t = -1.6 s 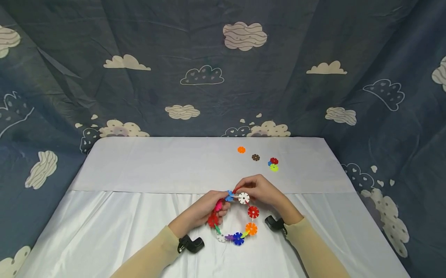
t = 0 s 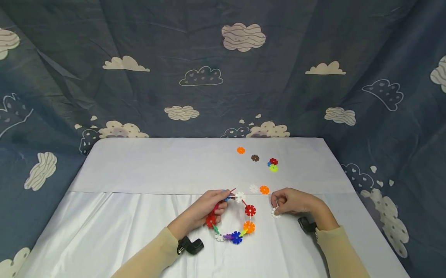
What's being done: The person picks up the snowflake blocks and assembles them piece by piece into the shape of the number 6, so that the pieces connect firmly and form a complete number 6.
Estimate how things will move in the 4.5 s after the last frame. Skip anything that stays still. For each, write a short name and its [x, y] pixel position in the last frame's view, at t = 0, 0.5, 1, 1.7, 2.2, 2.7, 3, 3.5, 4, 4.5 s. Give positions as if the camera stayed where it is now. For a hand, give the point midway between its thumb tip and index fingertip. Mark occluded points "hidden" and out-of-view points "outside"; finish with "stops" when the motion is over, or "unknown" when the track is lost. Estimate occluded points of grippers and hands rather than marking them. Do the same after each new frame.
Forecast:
white snowflake block: [275, 212] [260, 185] [239, 177] [234, 182] [233, 183] [232, 181] [230, 184] [229, 183] [228, 184] [233, 188]
orange snowflake block: [265, 190] [265, 190] [265, 190] [265, 190] [265, 190] [265, 190] [265, 190] [264, 189] [249, 182] [240, 180]
right hand: [280, 210] [266, 187] [243, 175] [239, 179] [236, 181] [236, 179] [261, 163] [270, 189] [256, 180] [248, 177]

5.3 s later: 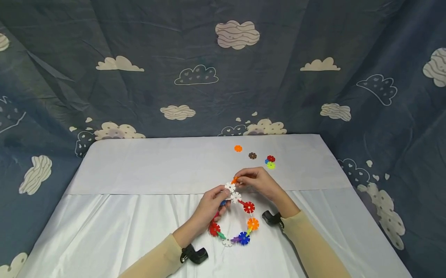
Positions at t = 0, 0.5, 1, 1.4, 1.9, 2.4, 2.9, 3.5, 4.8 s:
orange snowflake block: [235, 181] [235, 182] [233, 178] [228, 182] [224, 182] [225, 184] [225, 184] [228, 186] [229, 187]
brown snowflake block: [252, 155] [252, 155] [252, 155] [252, 155] [252, 155] [253, 155] [254, 166] [231, 178] [230, 181]
right hand: [242, 179] [241, 180] [240, 175] [235, 180] [247, 170] [257, 154] [260, 165] [239, 176] [238, 180]

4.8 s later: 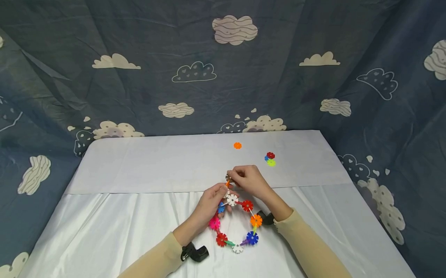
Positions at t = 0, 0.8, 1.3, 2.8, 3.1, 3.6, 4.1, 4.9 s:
multicolored snowflake block ring: [236, 223] [235, 221] [233, 220] [232, 224] [231, 225] [232, 227] [232, 230] [233, 232]
orange snowflake block: [229, 185] [225, 181] [219, 184] [218, 188] [218, 187] [218, 188] [219, 189] hidden
brown snowflake block: [229, 178] [226, 176] [220, 178] [220, 181] [220, 181] [220, 182] [221, 182] hidden
white snowflake block: [251, 182] [251, 182] [250, 181] [229, 177] [229, 177] [227, 178] [227, 179] [221, 182]
left hand: [237, 186] [233, 183] [227, 182] stops
right hand: [237, 177] [260, 171] [257, 180] [236, 177] [236, 177] [234, 178] [233, 179] [277, 160]

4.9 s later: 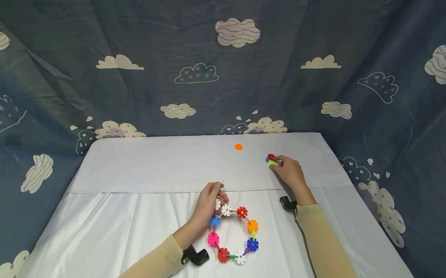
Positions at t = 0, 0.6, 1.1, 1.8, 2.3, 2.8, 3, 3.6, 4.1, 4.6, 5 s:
multicolored snowflake block ring: [233, 233] [223, 204] [225, 207] [225, 208] [224, 210] [225, 207] [225, 207] [225, 208] [226, 212] [228, 213] [235, 217]
white snowflake block: [217, 204] [209, 182] [210, 184] [211, 187] [212, 189] [210, 184] [208, 185] [208, 188] [209, 190] [211, 191] [216, 194]
orange snowflake block: hidden hidden hidden hidden hidden hidden [208, 178] [208, 182] [210, 183] [211, 183] [215, 185]
white snowflake block: [222, 183] [213, 162] [215, 164] [216, 168] hidden hidden hidden hidden hidden hidden hidden
neon yellow snowflake block: [272, 164] [269, 162] [228, 158] [221, 163] [221, 164] [218, 161] [216, 162] [217, 164] [218, 164] stops
orange snowflake block: [238, 147] [238, 147] [238, 147] [238, 147] [238, 147] [238, 147] [238, 147] [238, 149] [227, 163] stops
left hand: [229, 184] [220, 163] [222, 166] [224, 167] [225, 169] [222, 167] [220, 164] [221, 164] [222, 166] [224, 165] [228, 172]
right hand: [278, 162] [275, 163] [237, 157] [229, 162] [230, 164] [237, 155] [254, 151] [245, 148] [236, 162] stops

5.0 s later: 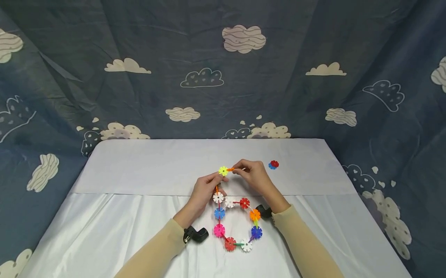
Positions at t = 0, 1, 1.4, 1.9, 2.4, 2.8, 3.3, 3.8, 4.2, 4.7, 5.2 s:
red snowflake block: [275, 164] [275, 163] [275, 163] [250, 163] [236, 174] [233, 174] [236, 175] [235, 174] [234, 166] stops
blue snowflake block: [272, 166] [272, 166] [272, 166] [272, 166] [272, 166] [272, 166] [272, 166] [273, 166] [260, 165] [242, 167] [243, 167]
left hand: [231, 176] [230, 175] [229, 173] [234, 175] [235, 177] [235, 174] [236, 174] [236, 173] [235, 166] stops
right hand: [239, 169] [274, 156] [281, 165] [257, 166] [244, 177] [242, 177] [248, 174] [280, 166] [268, 163] [250, 163] [249, 164]

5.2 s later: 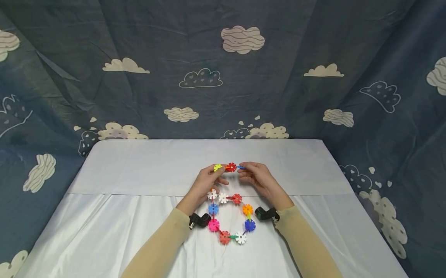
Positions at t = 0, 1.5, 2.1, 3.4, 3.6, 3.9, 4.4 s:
multicolored snowflake block ring: [231, 217] [232, 216] [231, 216] [227, 188] [224, 187] [224, 187] hidden
white snowflake block: [213, 195] [213, 195] [212, 193] [211, 171] [211, 172] hidden hidden
neon yellow snowflake block: [217, 167] [216, 167] [215, 165] [217, 153] [215, 153] [214, 155] hidden
orange snowflake block: [225, 167] [224, 166] [224, 165] [223, 153] [221, 153] [220, 155] hidden
red snowflake block: [232, 167] [230, 167] [230, 165] [227, 155] [226, 155] [225, 156] hidden
blue snowflake block: [241, 168] [237, 165] [238, 164] [234, 156] [233, 156] [232, 156] hidden
left hand: [232, 166] [232, 166] [231, 164] [217, 159] [217, 161] [216, 164] unknown
right hand: [248, 164] [243, 165] [246, 193] [241, 171] [240, 171] [243, 174] unknown

